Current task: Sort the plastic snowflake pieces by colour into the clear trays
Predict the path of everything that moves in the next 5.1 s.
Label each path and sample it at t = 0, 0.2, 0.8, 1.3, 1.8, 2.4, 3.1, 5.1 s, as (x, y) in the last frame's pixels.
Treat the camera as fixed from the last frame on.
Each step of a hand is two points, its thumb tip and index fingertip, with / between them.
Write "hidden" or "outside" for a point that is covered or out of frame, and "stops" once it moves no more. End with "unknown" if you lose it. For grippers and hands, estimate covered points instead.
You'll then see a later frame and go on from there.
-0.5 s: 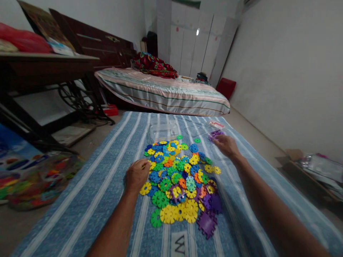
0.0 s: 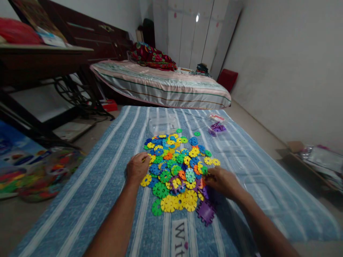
small purple plastic piece: (204, 183) (204, 181) (209, 169) (221, 126) hidden hidden hidden hidden
right hand: (209, 181)/(209, 180) (209, 180)/(209, 180) (212, 168)/(210, 168) (221, 121)/(225, 124) (213, 163)/(212, 165) (220, 203)/(214, 194) unknown

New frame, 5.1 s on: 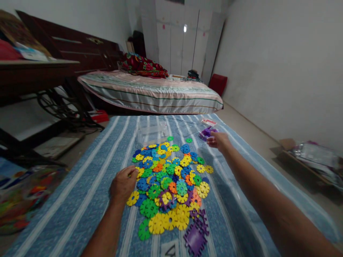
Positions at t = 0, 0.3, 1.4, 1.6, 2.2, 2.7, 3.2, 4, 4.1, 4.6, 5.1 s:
purple square frame piece: (199, 219) (199, 219) (199, 219) (197, 197) hidden hidden hidden hidden hidden hidden hidden
solid purple square tile: (196, 239) (196, 239) (196, 239) (196, 239) (196, 239) (196, 239) (195, 242) (199, 190) (203, 163) (210, 129) hidden

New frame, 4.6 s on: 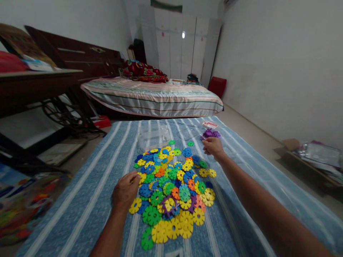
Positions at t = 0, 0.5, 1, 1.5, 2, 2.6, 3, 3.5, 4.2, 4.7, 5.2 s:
purple square window piece: (171, 207) (171, 207) (171, 207) (171, 207) (171, 207) (171, 207) (171, 207) (171, 207) (171, 207) (176, 204) (179, 201)
left hand: (138, 177)/(140, 176) (138, 178)/(140, 177) (134, 173)/(134, 174) (194, 131)/(195, 132) (211, 134)/(207, 129) (204, 132)/(205, 133) (205, 134)/(207, 132) (206, 136)/(209, 135) (197, 143)/(199, 142) (196, 203)/(195, 200) (191, 214)/(193, 200)
right hand: (201, 142)/(202, 145) (199, 160)/(197, 164) (206, 158)/(204, 160) (204, 157)/(201, 160) (203, 157)/(199, 160) (202, 158)/(199, 160) (203, 157)/(199, 159) (203, 157)/(199, 159) (205, 157)/(202, 160) stops

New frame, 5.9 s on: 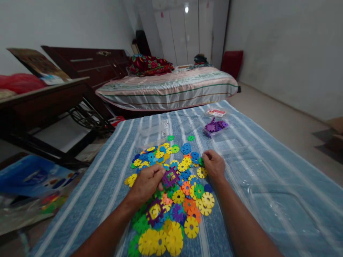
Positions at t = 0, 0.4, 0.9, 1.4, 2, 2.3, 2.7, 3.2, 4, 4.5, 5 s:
purple square window piece: (170, 178) (193, 143) (210, 125) (211, 128) hidden hidden hidden hidden hidden hidden hidden
purple square ring piece: (155, 212) (155, 212) (155, 212) (155, 212) (158, 213) (160, 212) (160, 220) (188, 162) (212, 125) hidden hidden
purple snowflake piece: (178, 213) (178, 213) (178, 213) (178, 213) (178, 213) (178, 213) (178, 213) (178, 213) (178, 213) (178, 213) (182, 220)
left hand: (165, 170)/(164, 180) (189, 139)/(189, 142) (209, 121)/(208, 122) (169, 163)/(168, 168) (160, 221)/(162, 205) (160, 220)/(163, 209) (161, 208)/(160, 212) (186, 158)/(184, 157) (196, 136)/(196, 139) (179, 193)/(180, 201) (182, 221)/(183, 219)

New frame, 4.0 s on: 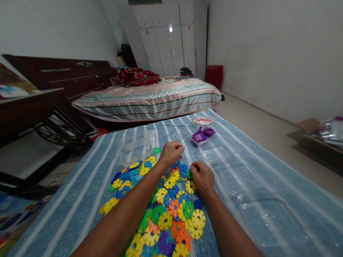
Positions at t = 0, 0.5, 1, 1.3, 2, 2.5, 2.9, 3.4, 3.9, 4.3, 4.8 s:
purple snowflake piece: (166, 243) (166, 243) (171, 254) (171, 255) (171, 215) (196, 137) hidden hidden hidden hidden hidden
pile of colourful snowflake pieces: (158, 211) (158, 211) (158, 211) (158, 211) (158, 211) (158, 211) (158, 211) (156, 227) (157, 227) (156, 232) (158, 230)
left hand: (184, 148)/(185, 151) (167, 218)/(169, 228) (171, 255)/(173, 251) outside/(172, 253) (170, 210)/(169, 213) (196, 131)/(193, 131) (163, 169)/(164, 172) (140, 216)/(135, 207) outside/(153, 238) (136, 243)/(133, 231) (136, 234)/(132, 223)

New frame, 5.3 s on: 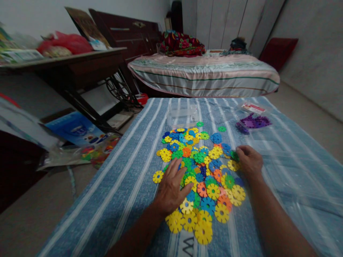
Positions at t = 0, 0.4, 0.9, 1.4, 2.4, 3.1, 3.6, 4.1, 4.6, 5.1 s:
left hand: (189, 183)/(188, 170) (188, 183)/(190, 178) (183, 178)/(180, 181) (177, 174)/(176, 180) (171, 170)/(172, 168) (164, 145)/(162, 143) (181, 143)/(179, 140) (201, 154)/(201, 145) (178, 155)/(172, 150) (196, 162)/(193, 150)

